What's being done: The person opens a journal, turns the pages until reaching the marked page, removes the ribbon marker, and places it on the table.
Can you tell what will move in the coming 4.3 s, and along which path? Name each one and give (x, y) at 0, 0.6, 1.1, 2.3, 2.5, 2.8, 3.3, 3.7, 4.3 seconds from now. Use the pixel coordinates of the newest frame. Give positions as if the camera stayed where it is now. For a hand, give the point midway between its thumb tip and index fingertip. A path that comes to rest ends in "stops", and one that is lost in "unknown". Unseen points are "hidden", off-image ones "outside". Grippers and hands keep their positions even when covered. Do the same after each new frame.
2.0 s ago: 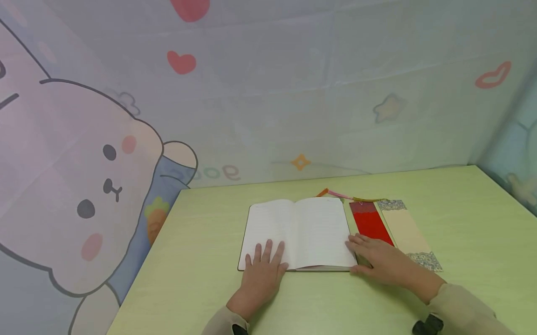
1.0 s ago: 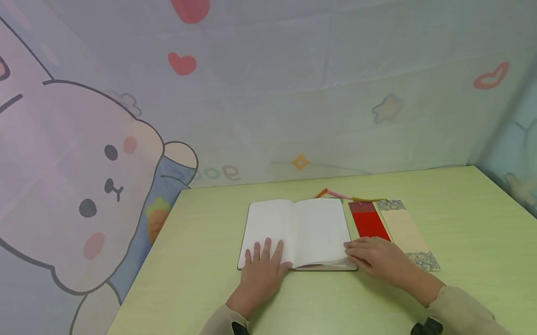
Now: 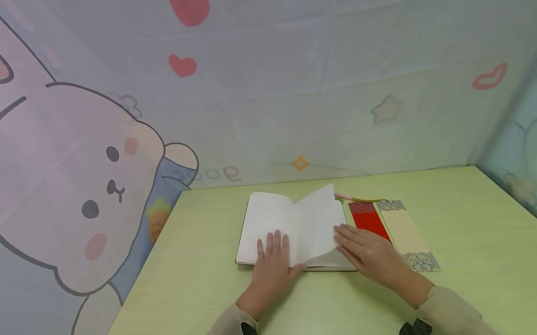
left hand: (292, 244) (294, 239) (278, 233) (284, 242) (284, 243) unknown
right hand: (329, 239) (327, 235) (330, 236) (338, 250) (338, 253) unknown

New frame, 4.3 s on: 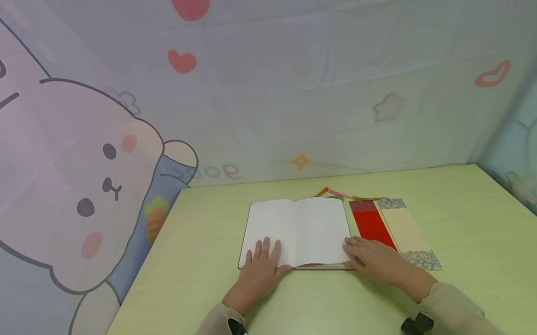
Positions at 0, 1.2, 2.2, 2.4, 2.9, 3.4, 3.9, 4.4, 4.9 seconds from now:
left hand: (281, 247) (285, 246) (287, 245) (287, 245) (287, 244) (294, 241) (295, 235) (283, 232) (282, 231)
right hand: (338, 252) (338, 249) (334, 247) (333, 245) (327, 238) (320, 234) (320, 232) (328, 232) (330, 237)

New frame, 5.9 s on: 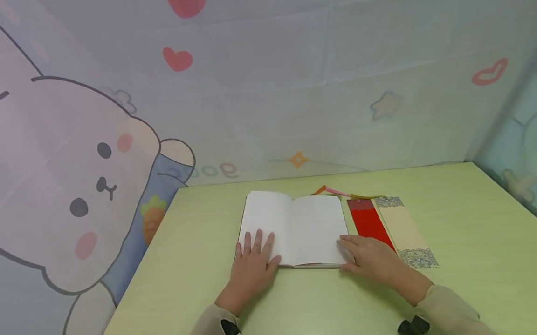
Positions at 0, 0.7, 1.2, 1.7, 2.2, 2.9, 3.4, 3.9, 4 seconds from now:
right hand: (333, 251) (336, 255) (338, 255) (342, 257) (340, 251) (333, 244) (329, 239) stops

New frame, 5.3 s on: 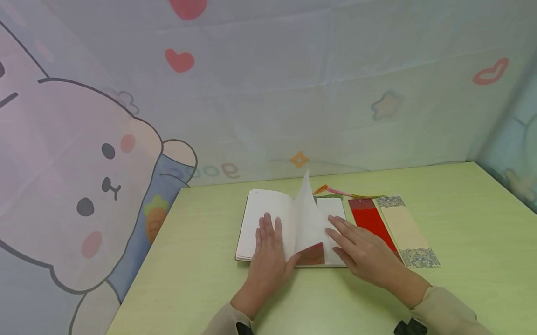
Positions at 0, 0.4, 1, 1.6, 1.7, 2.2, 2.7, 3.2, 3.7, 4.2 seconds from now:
red bookmark with gold patterned end: (312, 252) (312, 252) (312, 252) (312, 252) (312, 252) (312, 252) (312, 252) (312, 252) (309, 230) hidden
right hand: (324, 237) (324, 237) (327, 238) (324, 236) (324, 237) (324, 236) (320, 235) (316, 233) (314, 229) unknown

